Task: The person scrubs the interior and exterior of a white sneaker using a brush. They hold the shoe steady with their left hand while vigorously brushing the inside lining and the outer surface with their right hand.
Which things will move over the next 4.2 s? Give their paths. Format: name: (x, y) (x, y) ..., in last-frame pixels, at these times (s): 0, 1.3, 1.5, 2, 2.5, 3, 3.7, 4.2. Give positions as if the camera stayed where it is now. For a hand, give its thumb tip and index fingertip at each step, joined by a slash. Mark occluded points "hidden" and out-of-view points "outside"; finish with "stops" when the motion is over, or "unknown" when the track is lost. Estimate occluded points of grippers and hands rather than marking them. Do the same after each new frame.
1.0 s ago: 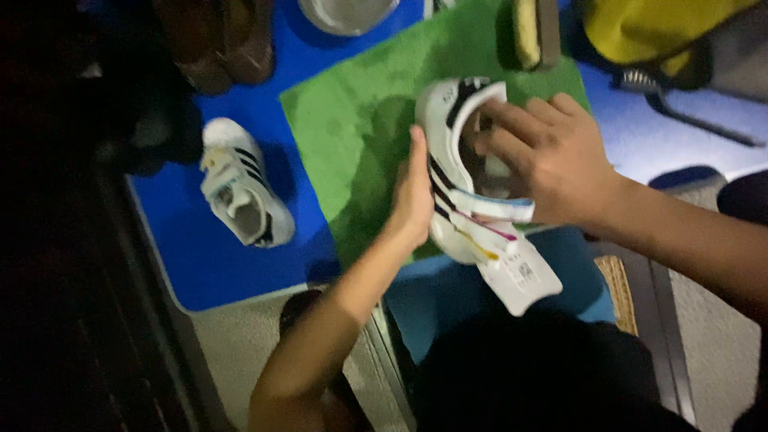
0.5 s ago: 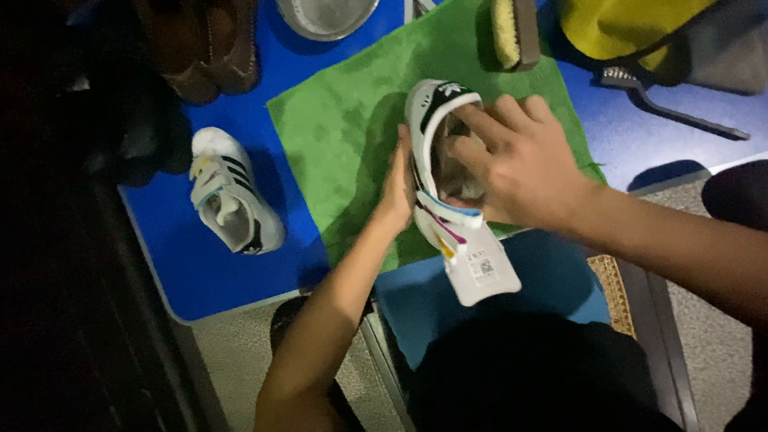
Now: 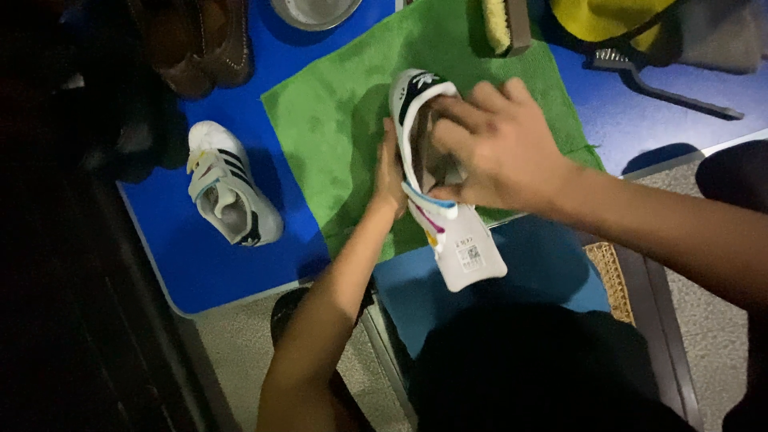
white sneaker with black stripes: (434, 168) (434, 165) (430, 169) (426, 166) (440, 157) (448, 144) (453, 145) (462, 159)
brown wooden scrub brush: (437, 151) (436, 162) (435, 162) (430, 146) (442, 137) (447, 136) (452, 119) (457, 138)
left hand: (388, 123)/(426, 115) (392, 118)/(436, 112) (388, 119)/(433, 121) (386, 117)/(430, 113) (426, 163)/(413, 96) (450, 161)/(399, 83) (405, 152)/(414, 84) (417, 162)/(425, 93)
right hand: (435, 187)/(448, 137) (431, 209)/(437, 164) (430, 203)/(448, 177) (437, 196)/(436, 169) (423, 179)/(456, 142) (446, 167)/(461, 142) (441, 164)/(478, 119) (444, 196)/(471, 137)

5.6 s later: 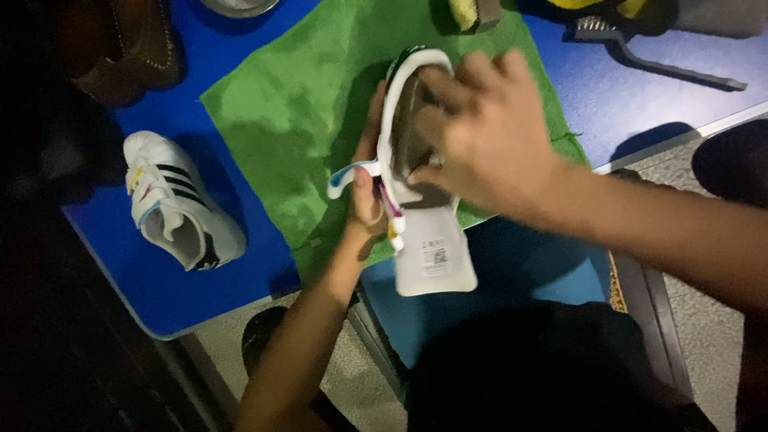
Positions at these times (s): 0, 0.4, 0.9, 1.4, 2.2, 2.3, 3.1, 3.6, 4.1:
brown wooden scrub brush: (415, 130) (414, 144) (404, 154) (395, 142) (400, 135) (401, 113) (410, 143) (413, 131) (409, 136)
left hand: (357, 173)/(387, 84) (355, 166)/(385, 79) (346, 171)/(376, 85) (344, 167)/(366, 83) (351, 169)/(373, 100) (350, 163)/(369, 83) (361, 168)/(380, 84) (363, 170)/(375, 87) (353, 153)/(379, 78)
right hand: (411, 182)/(435, 124) (404, 193)/(419, 132) (396, 191)/(409, 149) (395, 182)/(400, 149) (409, 201)/(412, 139) (399, 179)/(425, 103) (417, 201)/(414, 142) (410, 187)/(426, 137) (401, 194)/(422, 150)

